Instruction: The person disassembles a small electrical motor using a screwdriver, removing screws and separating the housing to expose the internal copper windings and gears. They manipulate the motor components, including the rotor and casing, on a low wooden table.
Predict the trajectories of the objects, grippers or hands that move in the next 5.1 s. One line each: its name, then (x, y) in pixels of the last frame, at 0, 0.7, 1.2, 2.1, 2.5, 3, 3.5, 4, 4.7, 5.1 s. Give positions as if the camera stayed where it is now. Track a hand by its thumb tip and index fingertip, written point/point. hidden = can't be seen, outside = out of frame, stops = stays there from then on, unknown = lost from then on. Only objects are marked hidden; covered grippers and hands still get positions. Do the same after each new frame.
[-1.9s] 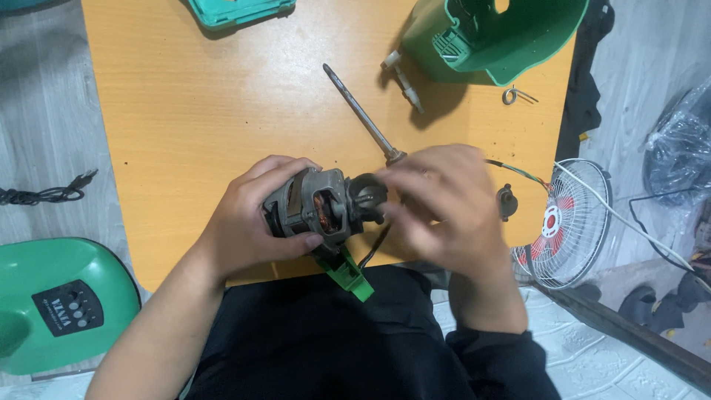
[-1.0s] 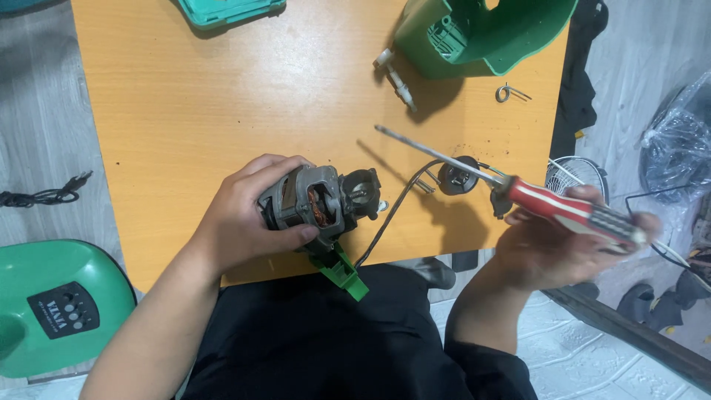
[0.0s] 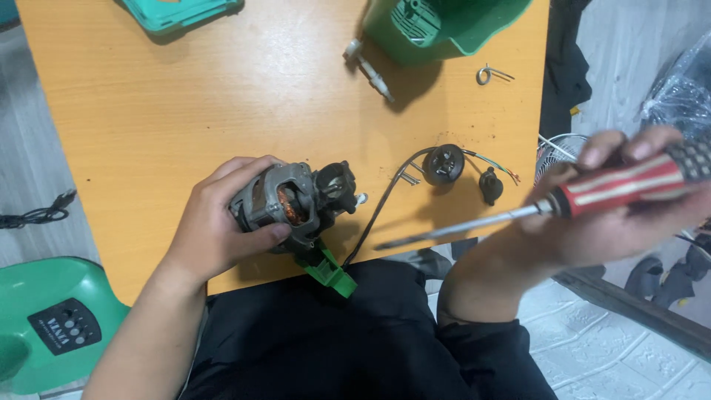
flag-pattern screwdriver: (552, 203) (445, 149) (434, 141) (438, 173) (446, 176) (433, 161) (439, 177) (440, 175) (447, 189) (443, 173)
left hand: (288, 237)/(286, 170) (292, 238)/(285, 167) (293, 237)/(284, 166) (276, 222)/(278, 169) (266, 223)/(274, 171) (271, 228)/(278, 172) stops
right hand: (638, 166)/(700, 157) (577, 127)/(600, 67) (557, 101)/(615, 37) (583, 164)/(634, 88) (572, 187)/(621, 138) (577, 170)/(562, 74) (566, 166)/(581, 97) (549, 192)/(603, 135) (532, 206)/(616, 147) (530, 187)/(587, 127)

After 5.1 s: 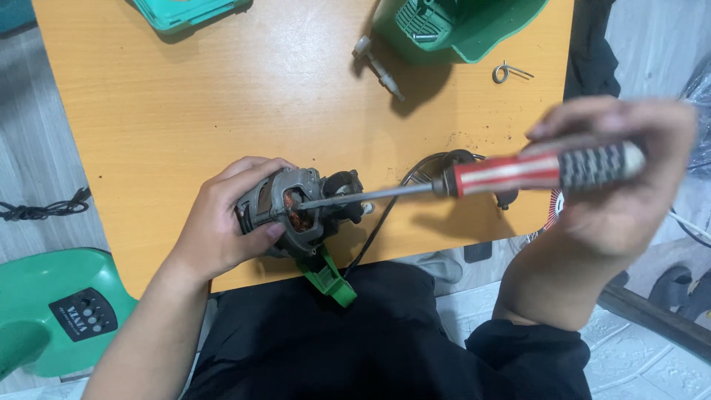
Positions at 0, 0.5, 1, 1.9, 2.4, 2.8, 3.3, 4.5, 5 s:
flag-pattern screwdriver: (451, 181) (453, 176) (459, 171) (454, 129) (442, 134) (447, 140) (443, 140) (489, 151) (513, 170)
black gearbox with white gear: (342, 196) (344, 194) (337, 185) (328, 170) (328, 170) (336, 185) (338, 179) stops
left hand: (280, 234)/(293, 172) (283, 232)/(294, 171) (288, 231)/(248, 158) outside (337, 264)/(273, 174) (310, 251)/(279, 167) (315, 245)/(280, 180) (297, 215)/(297, 177) (283, 197)/(279, 185)
right hand: (547, 199)/(612, 137) (568, 163)/(589, 123) (548, 182)/(625, 128) (547, 111)/(574, 63) (590, 93)/(562, 54) (551, 124)/(581, 103) (542, 120)/(566, 59) (570, 184)/(634, 148) (578, 207)/(638, 192)

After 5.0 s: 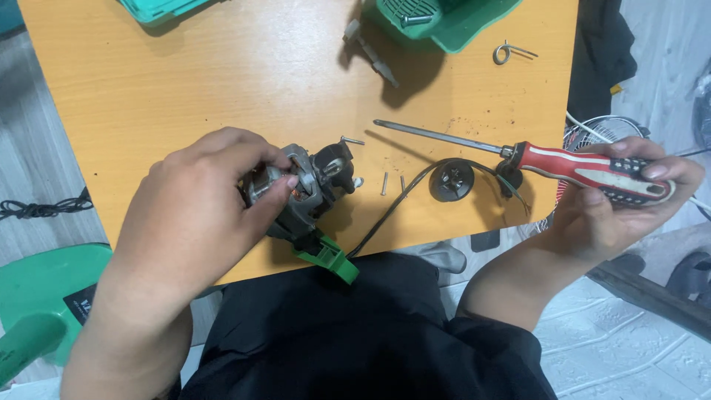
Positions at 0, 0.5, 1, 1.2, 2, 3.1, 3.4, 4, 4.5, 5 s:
grey electric motor with green bracket and cord: (289, 194) (304, 194) (304, 194) (304, 194) (304, 194) (285, 188) (285, 190) (277, 198) (270, 210) (273, 217)
flag-pattern screwdriver: (519, 154) (530, 147) (492, 120) (476, 116) (470, 121) (464, 110) stops
black gearbox with white gear: (334, 167) (350, 168) (350, 168) (350, 168) (350, 168) (335, 162) (333, 162) (342, 174) (322, 169) (299, 158)
long silver screw: (384, 183) (384, 183) (384, 183) (387, 164) (392, 126) (379, 123) stops
long silver screw: (402, 184) (402, 184) (402, 184) (402, 184) (402, 184) (405, 192) (394, 139) (399, 131) stops
long silver screw: (287, 178) (296, 173) hidden hidden hidden (356, 112) stops
left hand: (280, 187)/(276, 175) (291, 175)/(270, 174) (329, 152)/(299, 158) (358, 149)/(352, 159) (380, 155)/(383, 131) (303, 239)/(263, 148) (301, 237)/(261, 151) (288, 246)/(259, 155) (289, 251)/(253, 172) (298, 248)/(255, 180)
right hand: (590, 191)/(655, 172) (598, 180)/(661, 162) (532, 152)/(577, 139) (504, 153)/(529, 132) (494, 153)/(517, 131) (408, 180)/(414, 180) (390, 142)/(402, 142) (356, 203)/(346, 165) (344, 192)/(328, 146) (348, 199)/(339, 159)

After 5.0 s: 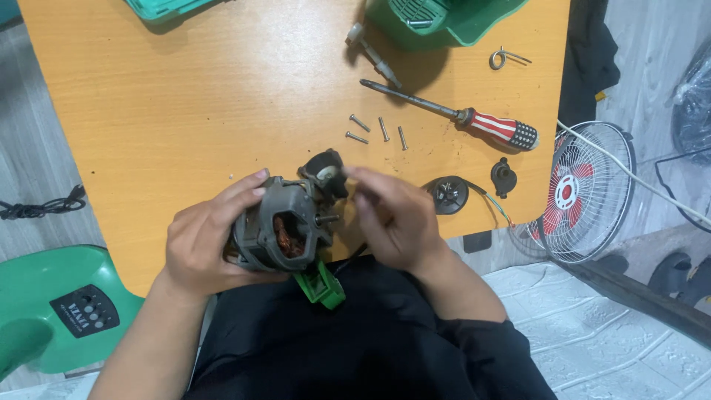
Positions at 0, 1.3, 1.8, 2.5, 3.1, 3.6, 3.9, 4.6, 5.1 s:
grey electric motor with green bracket and cord: (278, 226) (306, 233) (322, 246) (323, 245) (321, 232) (304, 217) (301, 218) (311, 225) (293, 213)
left hand: (301, 255)/(259, 189) (308, 251)/(285, 199) (295, 240)/(301, 218) (296, 242)/(301, 213) (319, 250)/(307, 199) (315, 266)/(285, 175) (305, 266)/(282, 170) (308, 272)/(297, 175) (305, 256)/(277, 171)
right hand: (353, 207)/(345, 168) (305, 277)/(325, 195) (324, 306)/(313, 188) (318, 292)/(324, 194) (315, 279)/(318, 177) (330, 281)/(320, 160) (341, 294)/(294, 209) (350, 252)/(323, 228) (359, 261)/(321, 204)

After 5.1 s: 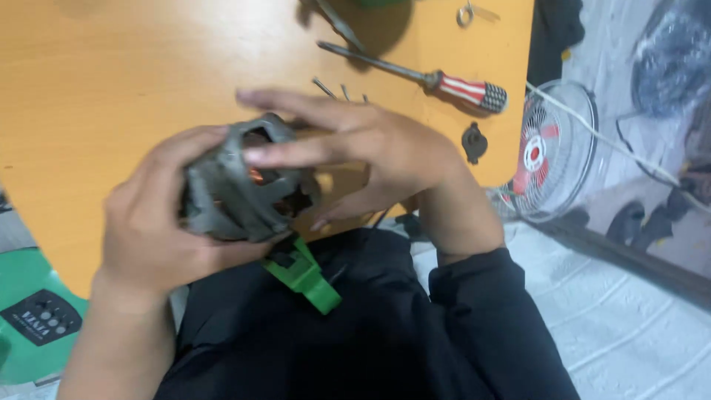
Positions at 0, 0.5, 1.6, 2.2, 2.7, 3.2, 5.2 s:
grey electric motor with green bracket and cord: (247, 180) (225, 179) (221, 172) (212, 170) (225, 176) (216, 182) hidden
round black cap holding small screws: hidden hidden hidden (435, 213) (468, 198) (415, 112) (413, 92)
left hand: (267, 226)/(219, 131) (255, 221)/(189, 136) (248, 222)/(187, 129) (243, 223)/(182, 123) (257, 220)/(182, 133) (247, 231)/(177, 141) unknown
right hand: (326, 225)/(270, 159) (676, 236)/(655, 220) (408, 218)/(415, 195) (423, 233)/(440, 200) (449, 223)/(464, 158) (413, 145)/(416, 75) (455, 192)/(455, 198)

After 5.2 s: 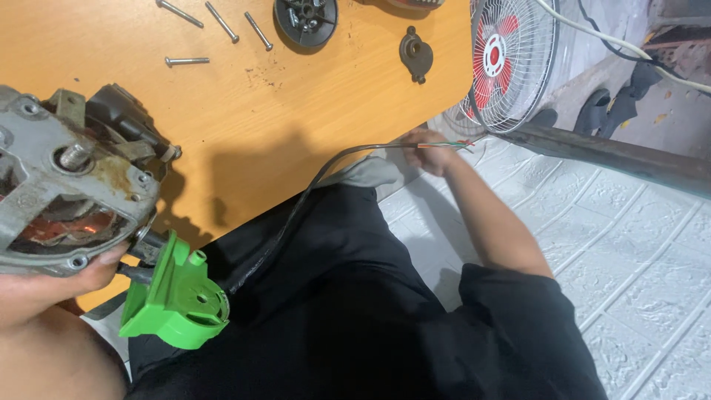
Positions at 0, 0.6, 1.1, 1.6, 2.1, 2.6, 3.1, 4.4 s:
grey electric motor with green bracket and cord: hidden (63, 184) (61, 178) (58, 182) (65, 187) (83, 193) (124, 187) (186, 237)
right hand: (407, 140)/(408, 146) (392, 138)/(400, 141) (393, 132)/(393, 134) (374, 156)/(384, 153) (396, 181)/(432, 191) (276, 35)/(287, 14) (239, 137)/(208, 77) (207, 298)/(108, 172)

